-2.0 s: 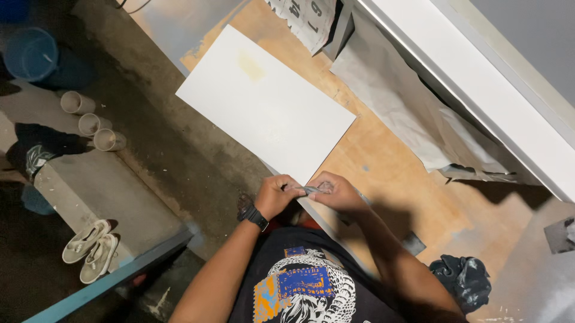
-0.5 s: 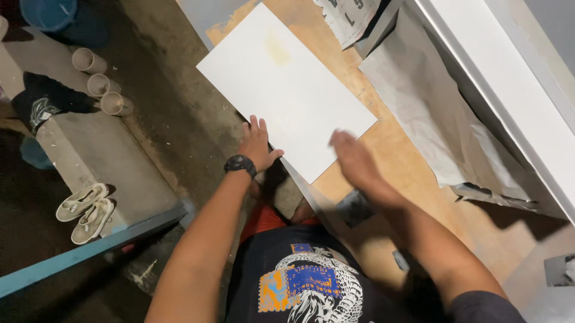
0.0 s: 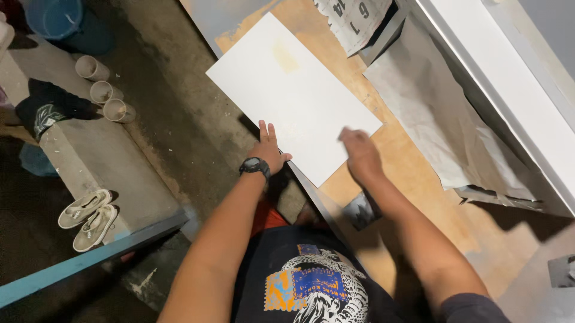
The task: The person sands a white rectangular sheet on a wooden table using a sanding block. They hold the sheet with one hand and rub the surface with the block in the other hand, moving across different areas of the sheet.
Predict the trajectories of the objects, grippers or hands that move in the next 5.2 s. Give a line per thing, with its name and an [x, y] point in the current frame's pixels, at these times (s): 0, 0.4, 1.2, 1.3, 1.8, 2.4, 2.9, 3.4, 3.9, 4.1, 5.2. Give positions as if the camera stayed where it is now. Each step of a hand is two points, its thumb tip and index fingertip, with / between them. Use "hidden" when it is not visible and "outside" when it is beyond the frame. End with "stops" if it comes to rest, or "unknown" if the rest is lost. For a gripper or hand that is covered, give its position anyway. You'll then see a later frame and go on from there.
small grey sanding block (folded sandpaper): [344, 135] [353, 129] [325, 134] [315, 142] [292, 151] [292, 154] [293, 160] [301, 165] [306, 171] [310, 172] [351, 149]
left hand: [292, 162]/[270, 131] [292, 163]/[271, 133] [292, 162]/[272, 132] [289, 159]/[271, 131] [279, 153]/[273, 131] [268, 159]/[274, 131] [262, 163]/[273, 132] [262, 161]/[274, 131] [262, 160]/[274, 130] [263, 160]/[274, 130] [282, 161]/[279, 140]
right hand: [344, 137]/[342, 142] [346, 147]/[336, 138] [331, 145]/[321, 136] [323, 155]/[315, 147] [304, 168]/[290, 154] [302, 169]/[290, 159] [304, 176]/[291, 167] [309, 181]/[295, 172] [313, 185]/[301, 176] [316, 189]/[306, 180] [361, 161]/[356, 150]

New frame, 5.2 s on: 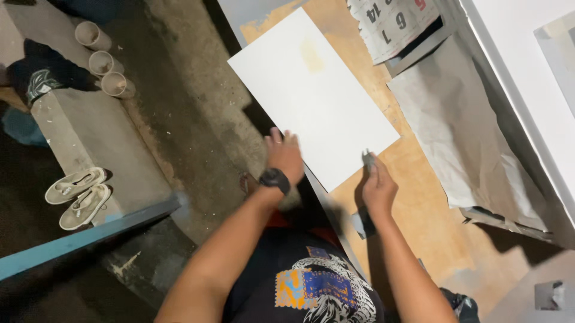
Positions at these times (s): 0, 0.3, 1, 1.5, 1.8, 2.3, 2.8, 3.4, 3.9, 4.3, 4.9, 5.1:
small grey sanding block (folded sandpaper): [367, 159] [383, 160] [351, 148] [325, 140] [328, 152] [317, 145] [314, 141] [331, 162] [332, 155] [318, 124] [325, 154] [315, 130]
left hand: [296, 163]/[295, 141] [360, 200]/[364, 176] [323, 159]/[325, 138] [284, 143]/[275, 121] [291, 142]/[286, 122] [286, 143]/[288, 121] [277, 149]/[288, 121] stops
right hand: [376, 173]/[373, 161] [391, 171]/[390, 157] [357, 160]/[351, 148] [327, 155]/[320, 145] [334, 168]/[322, 159] [320, 164]/[310, 152] [312, 159]/[305, 150] [333, 179]/[323, 168] [337, 174]/[326, 161] [320, 139]/[312, 127] [330, 173]/[321, 161] [317, 144]/[308, 133]

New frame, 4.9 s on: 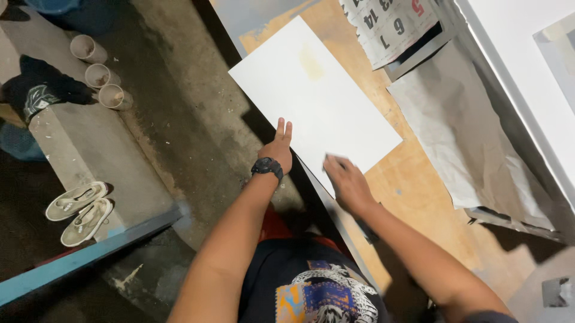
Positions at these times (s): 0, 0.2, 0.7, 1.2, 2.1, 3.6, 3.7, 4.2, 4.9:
small grey sanding block (folded sandpaper): [330, 161] [318, 137] [323, 136] [311, 135] [306, 155] [293, 144] [306, 158] [310, 163] [306, 154]
left hand: [279, 159]/[289, 129] [280, 159]/[290, 130] [279, 159]/[290, 130] [279, 159]/[289, 129] [271, 161]/[290, 128] [263, 155]/[287, 127] stops
right hand: [335, 179]/[326, 168] [321, 151]/[312, 141] [321, 150]/[319, 141] [311, 148]/[304, 139] [306, 170]/[294, 159] [298, 165]/[284, 154] [306, 175]/[294, 166] [315, 179]/[302, 170] [312, 173]/[299, 160]

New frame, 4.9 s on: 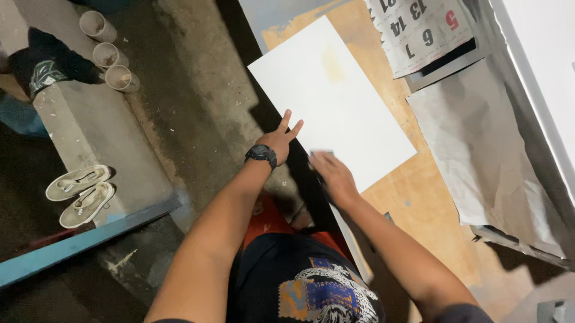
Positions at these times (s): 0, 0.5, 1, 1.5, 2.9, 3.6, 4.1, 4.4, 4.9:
small grey sanding block (folded sandpaper): [318, 157] [333, 163] [298, 166] [268, 171] [251, 154] [275, 159] [276, 166] [286, 170] [308, 180]
left hand: [275, 156]/[302, 127] [275, 155]/[302, 127] [309, 167]/[303, 148] [257, 172]/[258, 162] [237, 160]/[239, 154] [262, 162]/[263, 156] [262, 170]/[264, 163] [272, 173]/[274, 166] [296, 182]/[294, 171]
right hand: [323, 176]/[310, 162] [338, 185]/[326, 169] [304, 167]/[301, 159] [283, 189]/[282, 167] [366, 107]/[385, 94] [347, 159]/[367, 137] [379, 157]/[401, 138] [307, 219]/[301, 190] [356, 160]/[370, 146]

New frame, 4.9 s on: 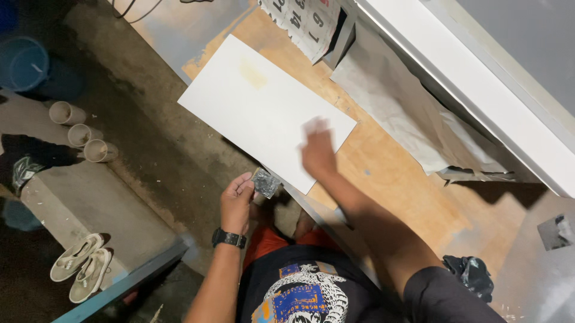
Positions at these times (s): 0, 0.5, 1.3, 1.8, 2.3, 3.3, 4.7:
small grey sanding block (folded sandpaper): [265, 183] [288, 179] [293, 178] [269, 147] [311, 122] [273, 117] [292, 131]
left hand: [254, 189]/[250, 180] [276, 183]/[273, 174] [281, 182]/[278, 177] [230, 163]/[237, 159] [241, 168]/[244, 159] [266, 158]/[238, 135] [269, 157]/[235, 128]
right hand: [302, 150]/[311, 132] [296, 174]/[291, 167] [286, 183]/[288, 177] [267, 147]/[267, 145] [312, 127]/[312, 121] [276, 130]/[269, 125] [294, 143]/[286, 134]

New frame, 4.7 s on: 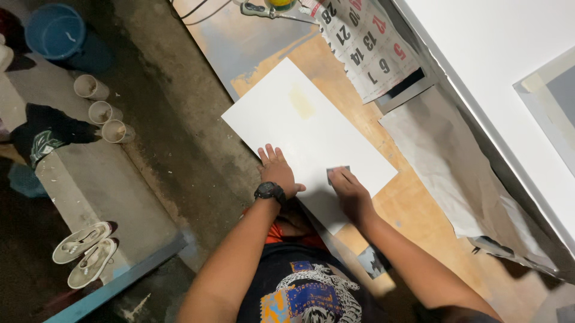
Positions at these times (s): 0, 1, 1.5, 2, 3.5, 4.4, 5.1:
small grey sanding block (folded sandpaper): [336, 173] [319, 159] [313, 139] [324, 129] [349, 165] [353, 143] [344, 135]
right hand: [336, 185]/[330, 175] [321, 176]/[311, 164] [313, 151]/[306, 142] [325, 139]/[316, 130] [350, 181]/[342, 171] [354, 155]/[346, 143] [344, 146]/[337, 136]

